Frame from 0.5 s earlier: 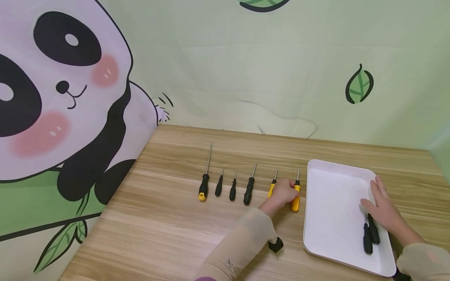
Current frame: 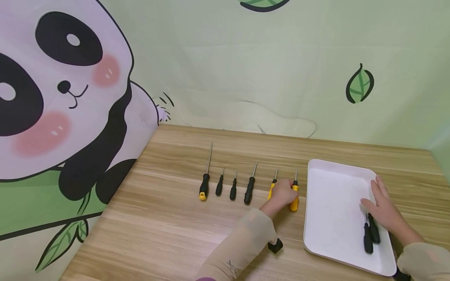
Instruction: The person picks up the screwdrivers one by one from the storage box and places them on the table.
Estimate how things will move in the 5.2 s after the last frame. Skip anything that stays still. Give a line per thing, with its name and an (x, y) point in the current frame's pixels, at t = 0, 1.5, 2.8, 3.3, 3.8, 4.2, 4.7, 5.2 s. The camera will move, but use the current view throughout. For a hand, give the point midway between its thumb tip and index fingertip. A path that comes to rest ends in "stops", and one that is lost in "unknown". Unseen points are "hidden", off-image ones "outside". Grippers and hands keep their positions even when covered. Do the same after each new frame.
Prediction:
left hand: (287, 190) (285, 189) (286, 185) (292, 181) (302, 182) (310, 185) (317, 191) (322, 197)

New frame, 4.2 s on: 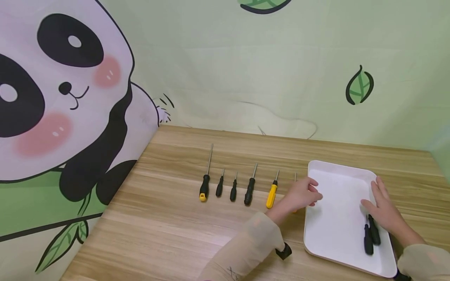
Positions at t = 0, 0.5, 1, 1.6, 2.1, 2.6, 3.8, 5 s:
left hand: (310, 186) (317, 192) (322, 198) (333, 208) (338, 214) (340, 217) (350, 222) (352, 221)

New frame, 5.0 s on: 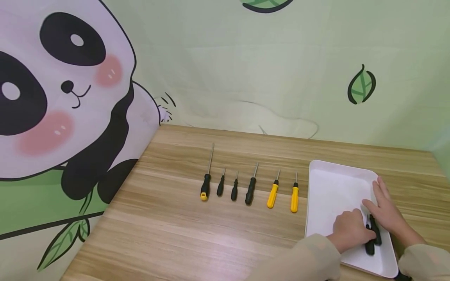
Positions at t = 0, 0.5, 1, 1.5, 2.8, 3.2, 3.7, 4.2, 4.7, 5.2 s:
small black-handled screwdriver: (369, 236) (367, 236) (364, 237) (362, 237) (354, 227) (353, 223) (349, 216) (345, 211) (337, 205) (327, 200)
left hand: (354, 221) (355, 222) (354, 225) (353, 226) (345, 214) (342, 208) (340, 200) (337, 197) (329, 192) (319, 188)

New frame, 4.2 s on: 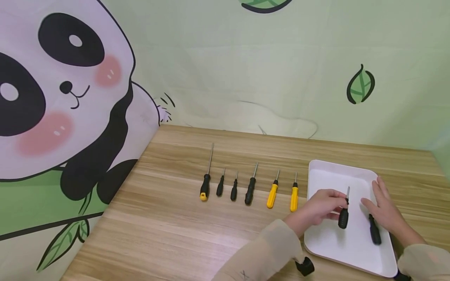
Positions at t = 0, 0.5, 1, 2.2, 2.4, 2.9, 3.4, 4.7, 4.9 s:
small black-handled screwdriver: (345, 211) (336, 205) (326, 200) (295, 193) (290, 192) (277, 189) (265, 187) (239, 182) (234, 181)
left hand: (336, 197) (328, 192) (318, 188) (289, 181) (285, 180) (272, 177) (261, 176) (236, 171) (232, 170)

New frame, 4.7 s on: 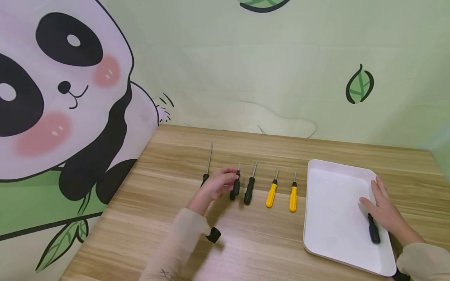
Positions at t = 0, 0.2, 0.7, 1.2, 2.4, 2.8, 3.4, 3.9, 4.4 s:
small black-handled screwdriver: (238, 182) (233, 180) (224, 176) (212, 170) (196, 176) (194, 180) stops
left hand: (235, 171) (231, 170) (223, 166) (212, 160) (198, 168) (197, 171) stops

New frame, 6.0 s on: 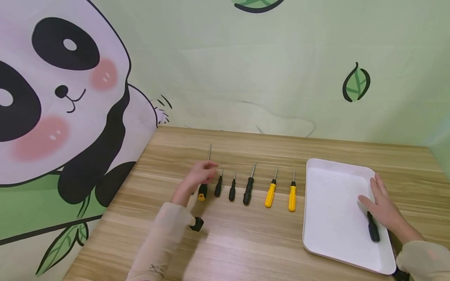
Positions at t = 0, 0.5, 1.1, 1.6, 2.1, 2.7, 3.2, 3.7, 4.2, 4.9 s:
left hand: (216, 166) (229, 171) (245, 179) (259, 184) (272, 188) (291, 194) (308, 199) (320, 202) (329, 204) (338, 207)

